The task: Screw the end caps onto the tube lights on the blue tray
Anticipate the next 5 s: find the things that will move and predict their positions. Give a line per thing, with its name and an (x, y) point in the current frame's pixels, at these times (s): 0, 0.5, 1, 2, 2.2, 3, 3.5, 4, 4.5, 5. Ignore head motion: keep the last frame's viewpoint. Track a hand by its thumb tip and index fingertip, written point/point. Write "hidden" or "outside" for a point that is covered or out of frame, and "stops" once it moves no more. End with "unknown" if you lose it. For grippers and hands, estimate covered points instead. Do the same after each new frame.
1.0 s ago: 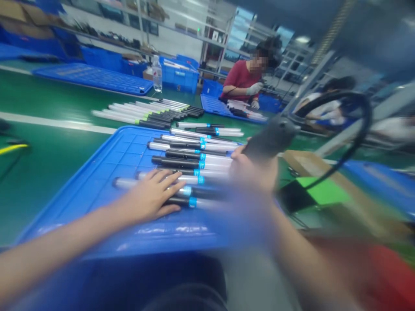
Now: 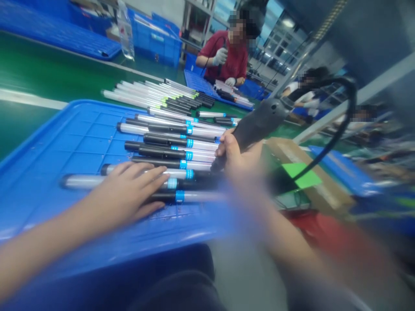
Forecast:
dark gray electric screwdriver: (253, 130) (263, 124) (266, 129) (239, 129) (239, 129) (238, 129) (240, 130) (275, 124) (262, 137) (261, 136)
tube light with blue ring: (180, 196) (180, 196) (180, 196) (180, 196) (180, 196) (180, 196) (180, 196) (180, 196) (175, 195) (182, 205)
left hand: (162, 199)/(168, 177) (163, 199)/(170, 177) (164, 199)/(169, 177) (165, 201)/(173, 180) (165, 201)/(173, 180) (166, 201)/(172, 180) (165, 201)/(170, 178) (185, 179)/(177, 180) (131, 193)/(134, 182) (143, 215)/(148, 204)
right hand: (226, 132)/(227, 138) (238, 126)/(245, 130) (233, 138)/(239, 138) (209, 136)/(221, 135) (209, 136)/(222, 134) (206, 137)/(214, 139) (214, 132)/(215, 135) (236, 132)/(232, 138) (225, 150)/(233, 141) (216, 153)/(221, 150)

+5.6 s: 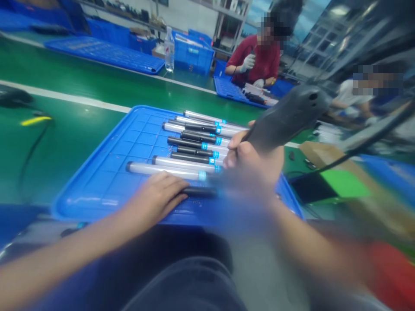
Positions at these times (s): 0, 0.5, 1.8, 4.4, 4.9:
dark gray electric screwdriver: (278, 128) (250, 133) (303, 122) hidden (312, 131)
right hand: (235, 142)/(240, 143) (214, 141)/(216, 151) (271, 126)/(283, 123) unknown

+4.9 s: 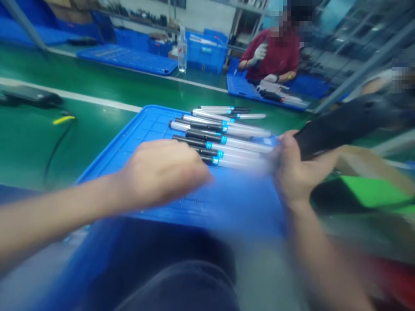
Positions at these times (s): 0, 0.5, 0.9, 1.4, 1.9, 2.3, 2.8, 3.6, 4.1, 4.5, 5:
dark gray electric screwdriver: (334, 130) (311, 116) (248, 96) (233, 105) (231, 106) (233, 102) (238, 94) (231, 106) (230, 111) (237, 100) (246, 90)
tube light with blue ring: (215, 161) (218, 167) (214, 168) (210, 166) (209, 166) stops
tube light with blue ring: (220, 155) (220, 155) (220, 155) (220, 155) (220, 155) (220, 155) (212, 155) (212, 163) (211, 164) (211, 162) (212, 167)
left hand: (200, 179)/(197, 178) (193, 165)/(197, 163) (196, 170)/(207, 167) (197, 170)/(205, 168) (197, 168)/(207, 167) (197, 169)/(208, 167) (196, 157)/(200, 156) (197, 158)/(202, 161) (198, 159)/(200, 163) (197, 156)/(203, 158) (187, 148)/(191, 143)
right hand: (288, 136)/(312, 140) (257, 126)/(268, 132) (210, 116)/(213, 123) (202, 118)/(208, 126) (198, 117)/(213, 118) (203, 112)/(219, 109) (208, 105)/(221, 103) (204, 114)/(208, 119) (199, 120)/(204, 131) (207, 110)/(209, 116) (217, 97)/(226, 101)

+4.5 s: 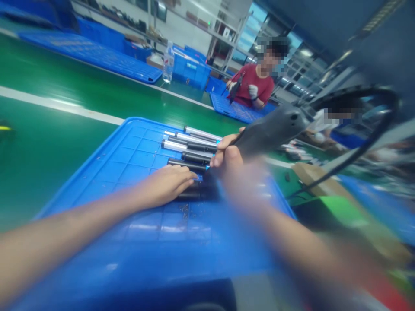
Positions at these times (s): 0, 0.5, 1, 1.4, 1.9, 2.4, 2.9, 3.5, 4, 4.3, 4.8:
dark gray electric screwdriver: (263, 138) (266, 128) (253, 135) (239, 136) (229, 130) (262, 125) (267, 136) (254, 137) (253, 141) (248, 141) (250, 132)
tube light with blue ring: (207, 186) (220, 212) stops
tube light with blue ring: (205, 170) (207, 171) (210, 181) (206, 182) (207, 182) (218, 206) stops
tube light with blue ring: (211, 162) (211, 162) (209, 171) (204, 172) (204, 172) (211, 172) (215, 181) (216, 194) stops
left hand: (194, 181)/(197, 181) (180, 170)/(183, 164) (187, 175)/(187, 178) (189, 178)/(189, 181) (189, 179)/(190, 179) (188, 171)/(193, 164) (184, 177)/(186, 175) (193, 192)/(200, 195) (192, 190)/(202, 189) (193, 190)/(201, 190) (194, 187)/(199, 183)
right hand: (229, 145)/(224, 147) (238, 131)/(239, 132) (226, 136)/(231, 136) (211, 142)/(224, 134) (204, 134)/(213, 135) (238, 126)/(243, 125) (243, 133)/(249, 136) (230, 140)/(241, 135) (227, 143)/(224, 146) (223, 142)/(225, 145) (223, 135)/(223, 139)

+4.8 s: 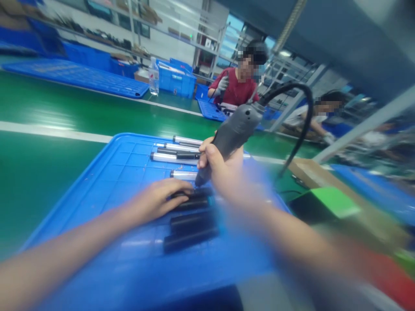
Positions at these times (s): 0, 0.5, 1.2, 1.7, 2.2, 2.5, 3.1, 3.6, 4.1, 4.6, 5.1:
dark gray electric screwdriver: (230, 138) (244, 131) (258, 137) (245, 135) (235, 138) (235, 138) (241, 129) (254, 138) (240, 145) (247, 144) (227, 133)
tube light with blue ring: (193, 176) (203, 177) (205, 181) (186, 182) (187, 182) (186, 182) (186, 182) (191, 184) stops
tube light with blue ring: (198, 155) (198, 155) (198, 155) (198, 155) (198, 155) (198, 155) (198, 155) (198, 155) (198, 155) (213, 161) (199, 176)
left hand: (188, 196)/(192, 191) (179, 181)/(183, 171) (158, 184)/(171, 167) (160, 188)/(176, 173) (164, 185)/(179, 182) (165, 185)/(179, 182) (176, 186)/(179, 176) (200, 174)/(200, 176) (203, 172)/(199, 176) (184, 168)/(189, 160) (182, 178)/(191, 176)
right hand: (205, 144)/(208, 147) (221, 135)/(228, 133) (233, 139)/(240, 139) (226, 135)/(234, 136) (216, 141)/(226, 137) (214, 143)/(224, 139) (220, 133)/(223, 135) (234, 140)/(241, 139) (221, 147)/(226, 145) (227, 147)/(233, 147) (207, 138)/(215, 135)

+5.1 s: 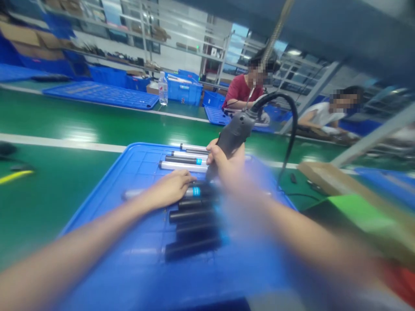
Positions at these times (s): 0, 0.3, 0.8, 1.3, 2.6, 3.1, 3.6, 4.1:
dark gray electric screwdriver: (231, 140) (216, 142) (216, 140) (213, 141) (253, 136) (218, 132) (215, 133) (209, 134)
tube light with blue ring: (204, 168) (204, 168) (204, 168) (204, 168) (192, 172) (174, 178) (168, 181) (167, 181)
left hand: (189, 184)/(198, 182) (189, 185)/(198, 186) (187, 185)/(194, 189) (192, 185)/(194, 186) (148, 174)/(153, 169) (180, 175)/(185, 171) (180, 180)/(191, 177) (179, 181)/(191, 177)
right hand: (210, 146)/(219, 142) (196, 147)/(203, 144) (195, 146)/(203, 144) (192, 144)/(202, 141) (234, 137)/(244, 135) (201, 137)/(211, 133) (196, 136)/(204, 134) (191, 137)/(202, 135)

